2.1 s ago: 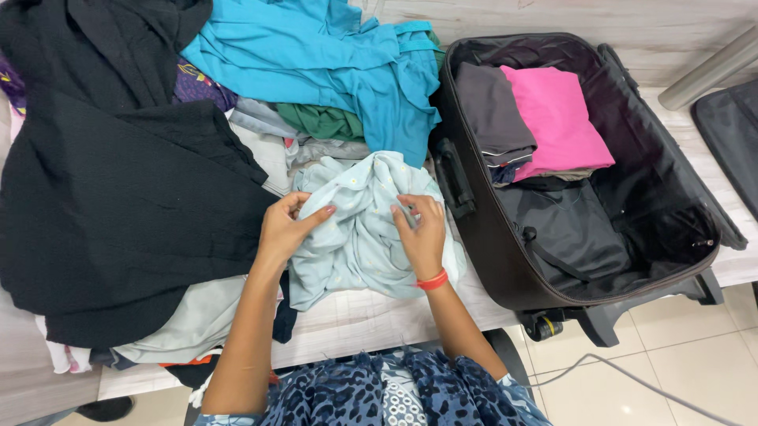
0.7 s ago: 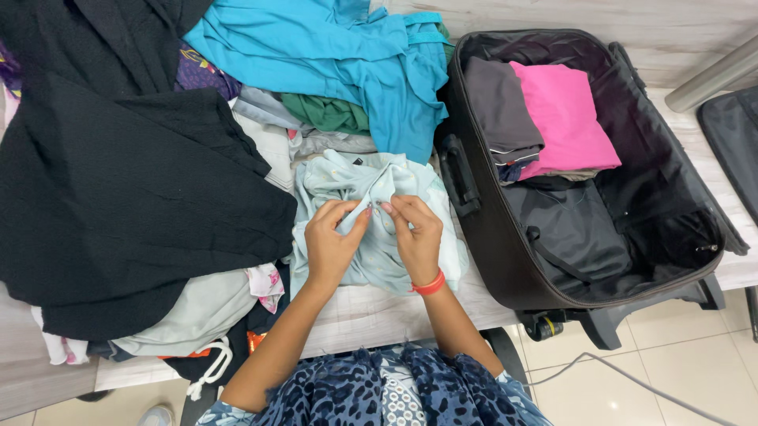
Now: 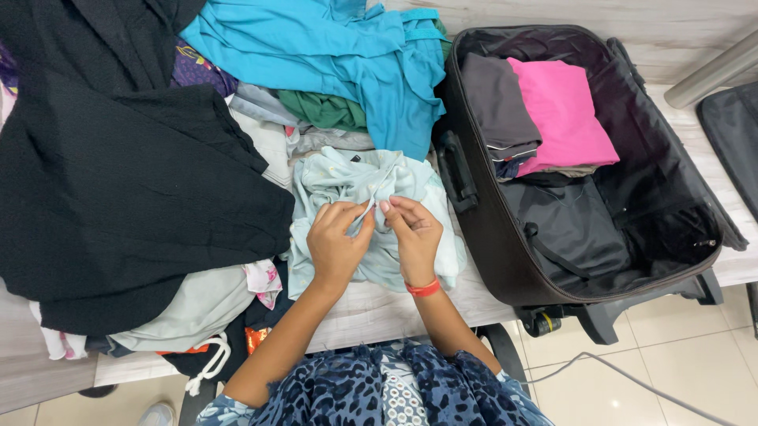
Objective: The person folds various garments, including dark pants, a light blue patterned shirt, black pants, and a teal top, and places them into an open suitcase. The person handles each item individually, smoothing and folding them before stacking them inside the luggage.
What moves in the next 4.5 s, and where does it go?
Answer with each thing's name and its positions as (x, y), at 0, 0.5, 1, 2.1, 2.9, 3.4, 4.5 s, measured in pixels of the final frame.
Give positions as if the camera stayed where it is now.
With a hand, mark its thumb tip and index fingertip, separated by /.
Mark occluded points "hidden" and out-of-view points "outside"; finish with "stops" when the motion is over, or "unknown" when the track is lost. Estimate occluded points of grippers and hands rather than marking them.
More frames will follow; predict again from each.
left hand: (370, 212)/(367, 205) (372, 222)/(375, 200) (382, 238)/(387, 213) (330, 190)/(325, 187) (324, 165)/(322, 165) (364, 211)/(359, 201) (361, 237)/(372, 208)
right hand: (385, 208)/(389, 198) (389, 210)/(392, 196) (391, 211)/(399, 201) (388, 229)/(396, 214) (427, 142)/(436, 150) (378, 212)/(380, 195) (381, 217)/(383, 206)

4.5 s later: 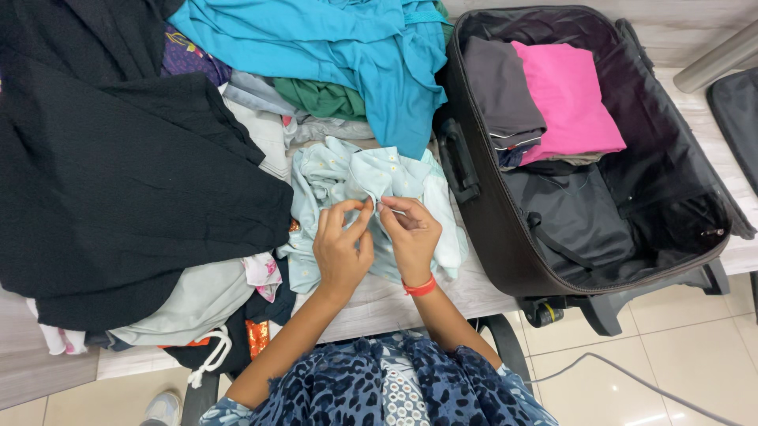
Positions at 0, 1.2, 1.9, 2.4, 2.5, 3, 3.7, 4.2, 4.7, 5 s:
light blue daisy-print shirt: (372, 208) (377, 204) (374, 202) (369, 214) (366, 217) (364, 215) (359, 219) (367, 216) stops
left hand: (361, 230)/(372, 200) (372, 217)/(365, 192) (389, 228)/(377, 213) (344, 208)/(338, 197) (316, 196)/(310, 187) (285, 188)/(289, 179) (322, 214)/(317, 211) (371, 211)/(362, 206) (356, 205)/(351, 202) (356, 204)/(347, 206)
right hand: (382, 209)/(383, 198) (379, 221)/(381, 209) (385, 224)/(397, 216) (385, 228)/(397, 189) (390, 230)/(399, 206) (434, 171)/(454, 176) (380, 233)/(387, 219) (388, 202)/(390, 198) (382, 214)/(379, 202) (389, 209)/(394, 197)

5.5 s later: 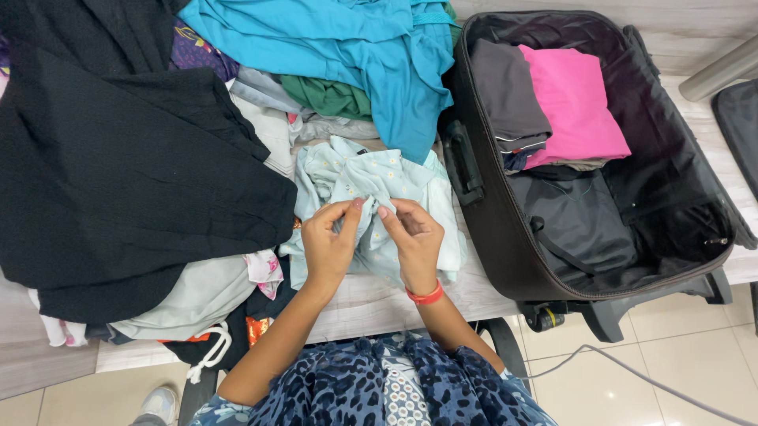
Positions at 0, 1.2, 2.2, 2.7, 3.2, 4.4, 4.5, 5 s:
light blue daisy-print shirt: (372, 208) (380, 205) (380, 213) (375, 220) (341, 195) (352, 136) (342, 145) (329, 184)
left hand: (360, 203)/(360, 201) (374, 222)/(380, 212) (348, 208)/(331, 181) (339, 183)/(321, 172) (259, 72)/(281, 72) (162, 75)/(189, 90) (165, 76)/(198, 84) (197, 115)/(202, 86)
right hand: (381, 213)/(384, 204) (387, 217)/(391, 201) (473, 199)/(483, 196) (429, 162)/(429, 143) (392, 194)/(390, 175) (531, 107)/(515, 110) (473, 135)/(463, 146) (322, 154)/(330, 124)

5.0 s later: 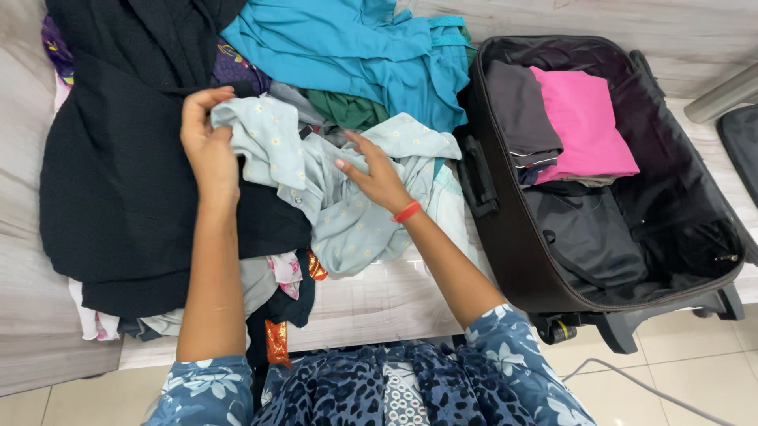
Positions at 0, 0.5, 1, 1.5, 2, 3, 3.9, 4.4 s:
light blue daisy-print shirt: (346, 192) (347, 191) (344, 183) (353, 189) (343, 186) (323, 167) (408, 128) (375, 138)
left hand: (228, 126)/(235, 100) (289, 140)/(271, 132) (255, 103)/(277, 118) (274, 104)/(308, 114) (254, 95)/(225, 46) (286, 83)/(195, 37) (243, 33)/outside outside
right hand: (340, 165)/(348, 137) (352, 148)/(355, 143) (407, 117)/(402, 115) (401, 166)/(391, 147) (399, 160)/(389, 151) (362, 217)/(355, 201) (614, 28)/(590, 50) (514, 138)/(489, 154)

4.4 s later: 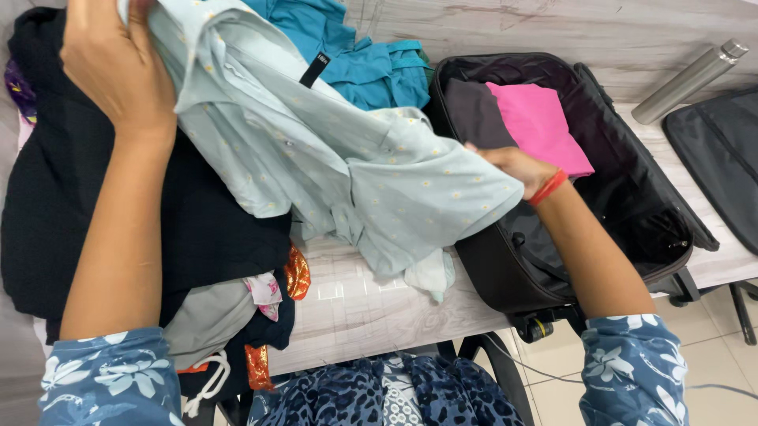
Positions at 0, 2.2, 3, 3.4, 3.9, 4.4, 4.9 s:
light blue daisy-print shirt: (338, 154) (286, 166) (266, 158) (265, 155) (284, 176) (261, 161) (258, 157)
left hand: (140, 10)/(134, 33) (221, 73)/(210, 24) (153, 218)/(180, 200) (159, 240)/(172, 208) (244, 297)/(269, 265) (188, 222)/(198, 171) (289, 224)/(260, 189)
right hand: (471, 145)/(451, 162) (320, 312)/(286, 294) (407, 211)/(397, 201) (450, 183)/(445, 175) (484, 168)/(502, 165) (398, 176)/(399, 165) (423, 163)/(415, 163)

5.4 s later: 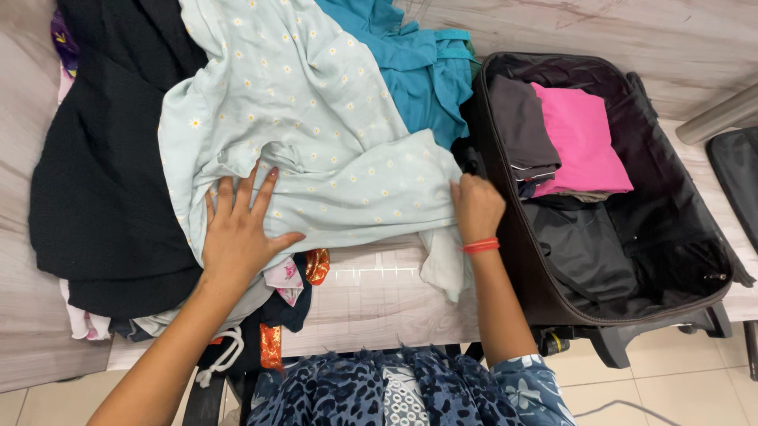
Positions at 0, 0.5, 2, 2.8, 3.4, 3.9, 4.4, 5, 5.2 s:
light blue daisy-print shirt: (298, 142) (313, 151) (340, 137) (332, 177) (327, 181) (314, 187) (323, 199) (349, 205) (363, 208)
left hand: (303, 239)/(272, 171) (292, 153)/(259, 120) outside (168, 120)/(200, 158) (278, 201)/(284, 146) (290, 180)/(243, 145) (272, 176)/(278, 156) (278, 181)/(287, 148) (294, 183)/(284, 139)
right hand: (453, 185)/(465, 193) (422, 121)/(415, 111) (511, 68)/(519, 55) (470, 151)/(465, 131) (464, 158)/(466, 124) (405, 182)/(454, 150) (420, 176)/(434, 162) (475, 147)/(479, 153) (517, 148)/(526, 154)

